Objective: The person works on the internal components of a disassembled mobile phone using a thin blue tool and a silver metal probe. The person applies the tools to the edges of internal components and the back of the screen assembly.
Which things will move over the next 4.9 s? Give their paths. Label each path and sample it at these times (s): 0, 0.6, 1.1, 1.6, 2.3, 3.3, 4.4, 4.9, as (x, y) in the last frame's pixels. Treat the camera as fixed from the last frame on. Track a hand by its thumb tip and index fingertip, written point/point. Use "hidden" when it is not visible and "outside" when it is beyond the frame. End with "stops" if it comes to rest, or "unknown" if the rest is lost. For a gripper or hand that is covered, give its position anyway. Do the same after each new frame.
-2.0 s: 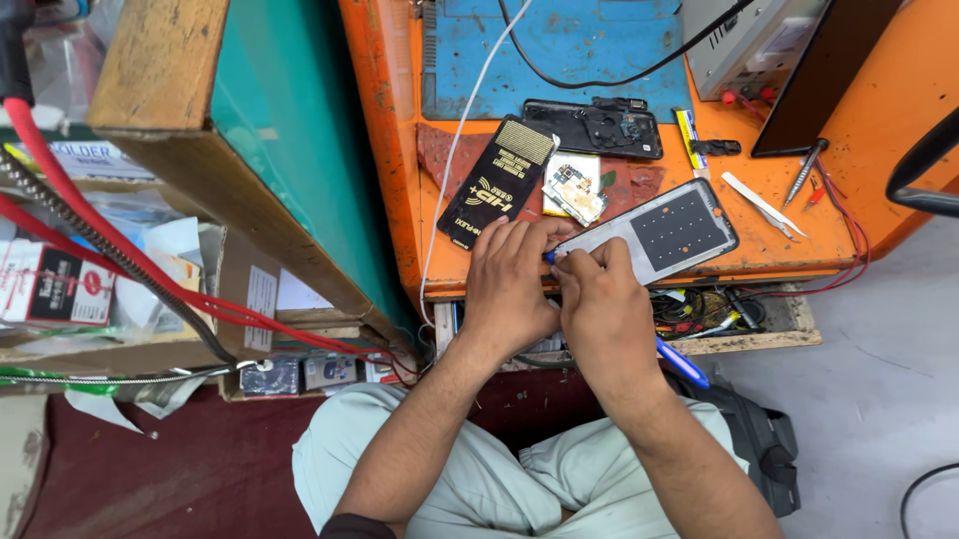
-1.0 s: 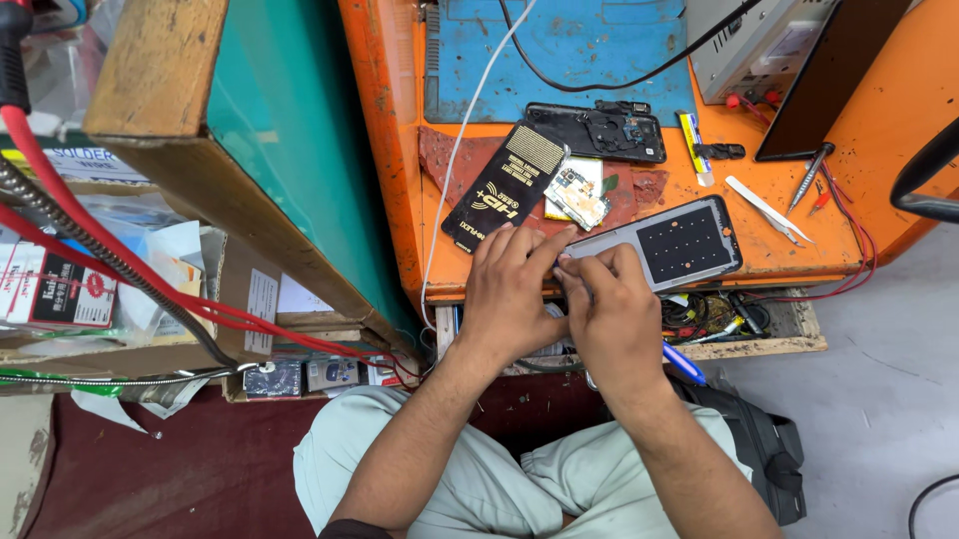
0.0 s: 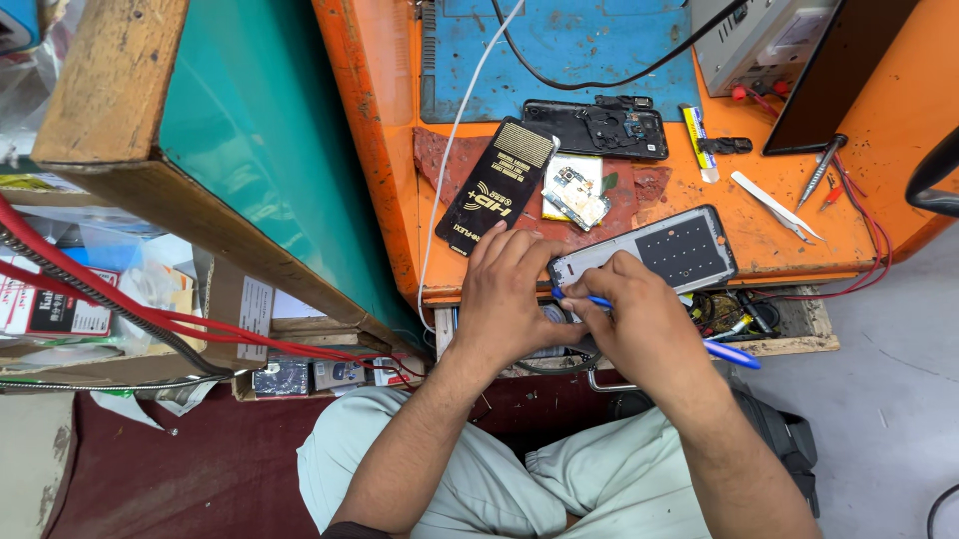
blue and lilac brush tool: (656, 328) (649, 320) (683, 316) (744, 299) (656, 369) (667, 331) stops
silver metal tweezers: (775, 205) (775, 205) (775, 205) (775, 205) (775, 205) (775, 205) (762, 276) (750, 272)
left hand: (577, 321)/(565, 249) (582, 326)/(566, 248) (584, 327)/(564, 250) (589, 325)/(561, 254) (589, 318)/(576, 235) (591, 319)/(582, 232) (651, 310)/(621, 232) (646, 312)/(617, 242)
right hand: (567, 306)/(573, 293) (582, 273)/(584, 266) (634, 270)/(632, 260) (698, 245)/(693, 231) (644, 367)/(626, 349) (819, 220)/(811, 226) (725, 259)/(746, 249) (715, 256)/(729, 249)

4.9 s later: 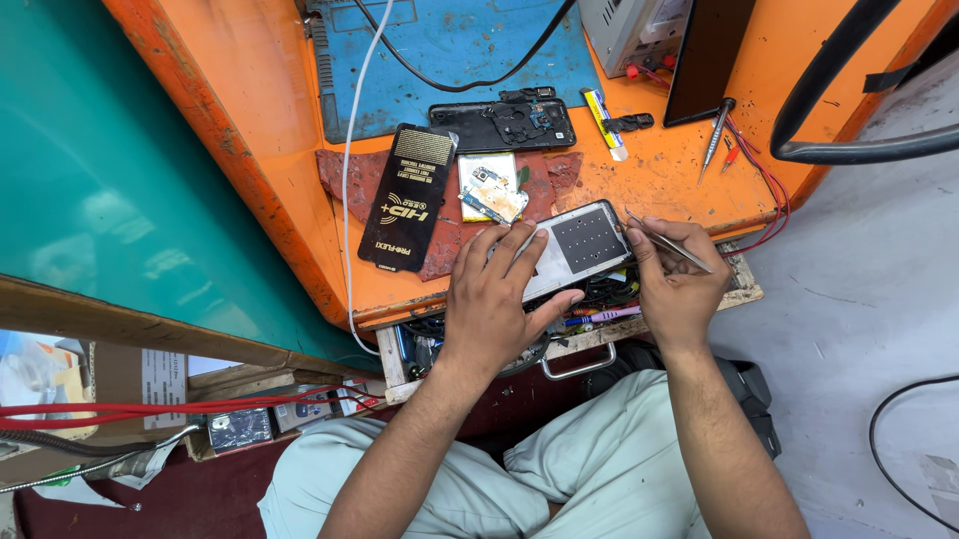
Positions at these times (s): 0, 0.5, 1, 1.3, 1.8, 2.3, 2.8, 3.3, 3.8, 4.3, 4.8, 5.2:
silver metal tweezers: (670, 244) (663, 248) (660, 232) (672, 232) (669, 224) (671, 238) (654, 250) (668, 203) (642, 198) (665, 208) (672, 222) (659, 214)
right hand: (638, 233)/(649, 224) (627, 230)/(638, 229) (621, 219)/(629, 218) (636, 225)/(647, 223) (624, 215)/(636, 217) (630, 219)/(645, 222) (622, 220)/(633, 230) (625, 201)/(640, 198) (594, 213)/(606, 208) (621, 204)/(636, 207) (628, 215)/(642, 221) (617, 206)/(633, 213)

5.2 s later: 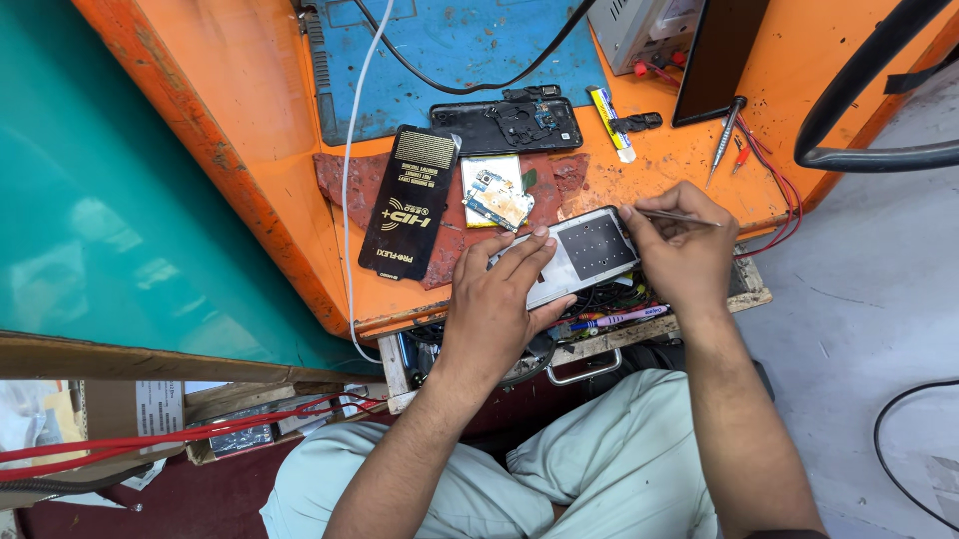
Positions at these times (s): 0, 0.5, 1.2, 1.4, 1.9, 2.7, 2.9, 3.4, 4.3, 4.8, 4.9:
silver metal tweezers: (671, 216) (693, 220) (674, 219) (680, 203) (671, 185) (733, 173) (719, 187) (636, 341) (682, 253) (672, 254) (669, 254)
left hand: (569, 306)/(548, 243) (570, 307)/(551, 243) (571, 308)/(554, 245) (567, 310)/(554, 243) (568, 308)/(555, 244) (574, 307)/(556, 239) (580, 306)/(555, 240) (574, 344)/(566, 325) (556, 318)/(526, 247) (552, 314)/(533, 251) (552, 313)/(533, 254)
right hand: (627, 207)/(644, 214) (641, 216)/(658, 218) (630, 206)/(645, 214) (629, 197)/(646, 201) (618, 202)/(635, 199) (701, 157)/(690, 157) (703, 163)/(666, 169) (610, 327)/(610, 318) (651, 236)/(662, 217) (645, 232)/(652, 219) (644, 232)/(649, 219)

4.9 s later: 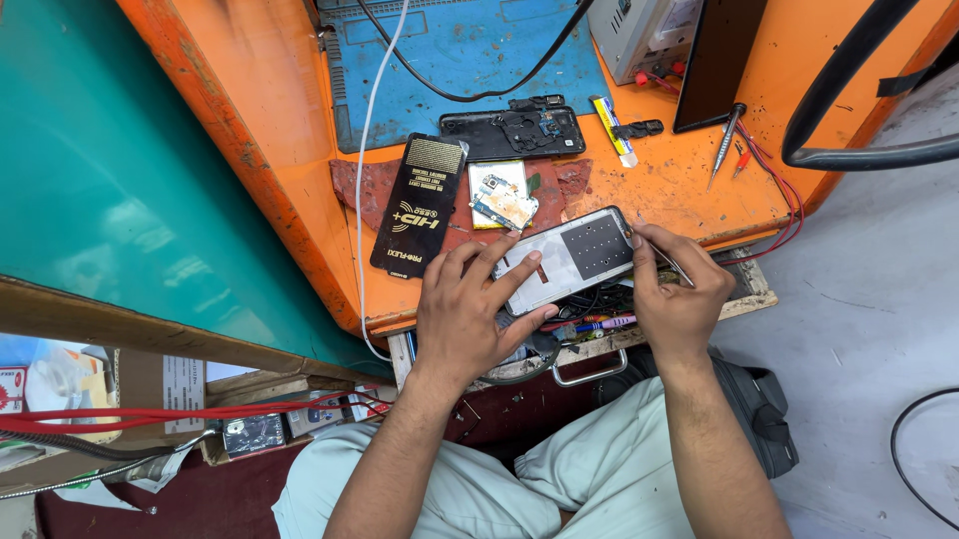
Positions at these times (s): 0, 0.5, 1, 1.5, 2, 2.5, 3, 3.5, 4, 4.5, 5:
silver metal tweezers: (665, 256) (663, 236) (651, 272) (647, 254) (648, 267) (672, 258) (652, 249) (652, 265) (650, 245) (677, 233) (689, 317)
right hand: (641, 236)/(645, 223) (636, 220)/(639, 210) (632, 250)/(638, 240) (622, 232)/(624, 223) (631, 247)/(633, 236) (639, 237)/(644, 229) (627, 226)/(628, 218) (631, 245)/(633, 236) (623, 226)/(626, 219) (628, 233)/(633, 220) (642, 301)/(644, 291)

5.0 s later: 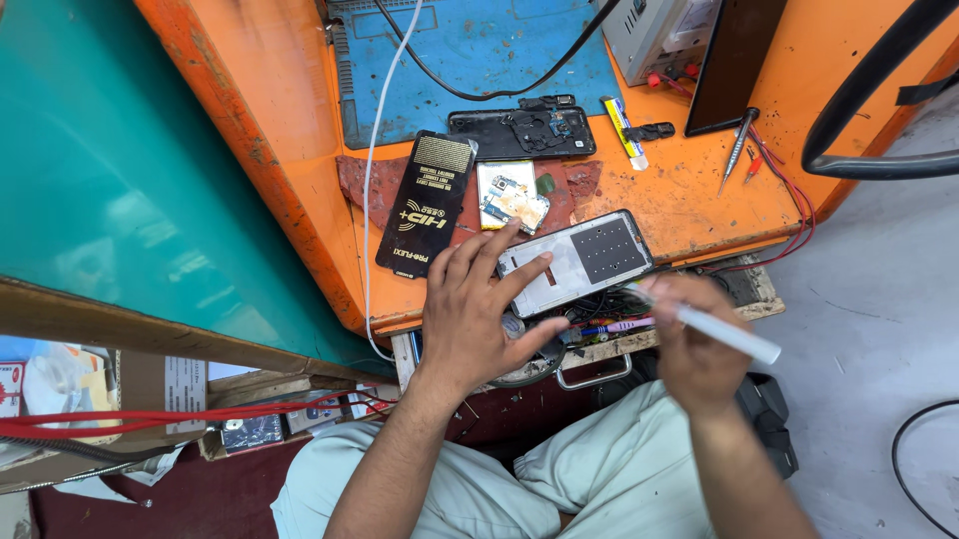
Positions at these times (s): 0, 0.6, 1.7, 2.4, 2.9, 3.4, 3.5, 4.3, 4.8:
silver phone frame with black dotted panel: (575, 262) (580, 258) (573, 261) (594, 300) (584, 263) stops
silver metal tweezers: (709, 323) (648, 385) (605, 312) (644, 221) (632, 262) (620, 307) (604, 303) (558, 304) (561, 304)
left hand: (565, 324)/(547, 256) (586, 404)/(576, 368) (523, 332)/(491, 300) (541, 348)/(522, 260) (545, 325)/(509, 237) (548, 324)/(503, 236) (544, 323)/(502, 238) (532, 319)/(504, 244) (533, 322)/(504, 244)
right hand: (660, 305)/(663, 295) (607, 379)/(601, 369) (565, 300)/(559, 292) (615, 252)/(616, 250) (680, 216)/(669, 217) (585, 292)/(597, 276) (565, 287)/(576, 275) (534, 292)/(536, 280) (535, 293)/(537, 282)

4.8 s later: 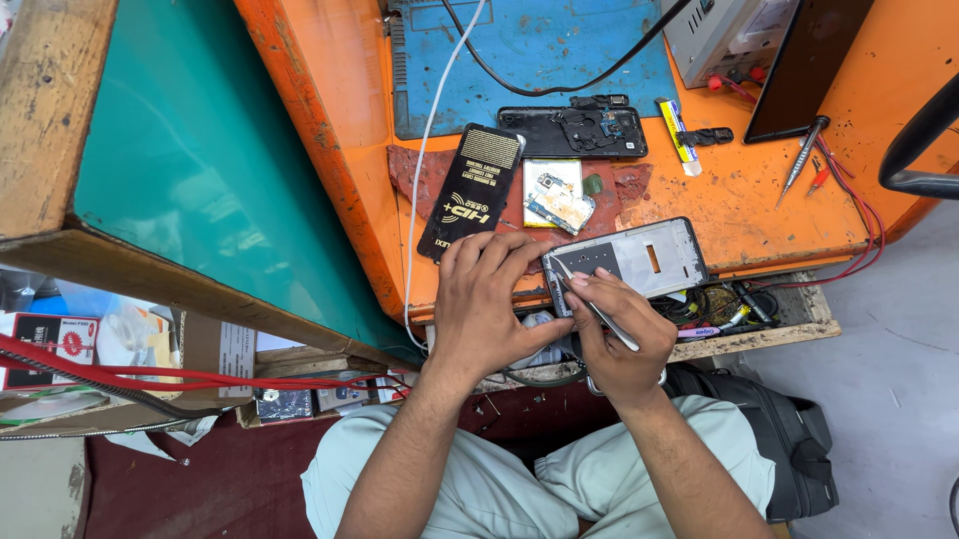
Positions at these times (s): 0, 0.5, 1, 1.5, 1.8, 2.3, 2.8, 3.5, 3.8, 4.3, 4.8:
silver metal tweezers: (599, 307) (594, 306) (594, 302) (600, 302) (602, 303) (596, 303) (589, 298) (592, 289) (600, 285) (593, 297) (614, 277)
right hand: (573, 294)/(577, 283) (570, 292)/(571, 282) (569, 290)/(562, 278) (579, 299)/(568, 286) (575, 294)/(572, 283) (571, 288)/(567, 278) (565, 278)/(557, 263) (570, 272)/(564, 257) (580, 270)/(574, 255) (570, 273)/(566, 261) (584, 262)/(596, 266)

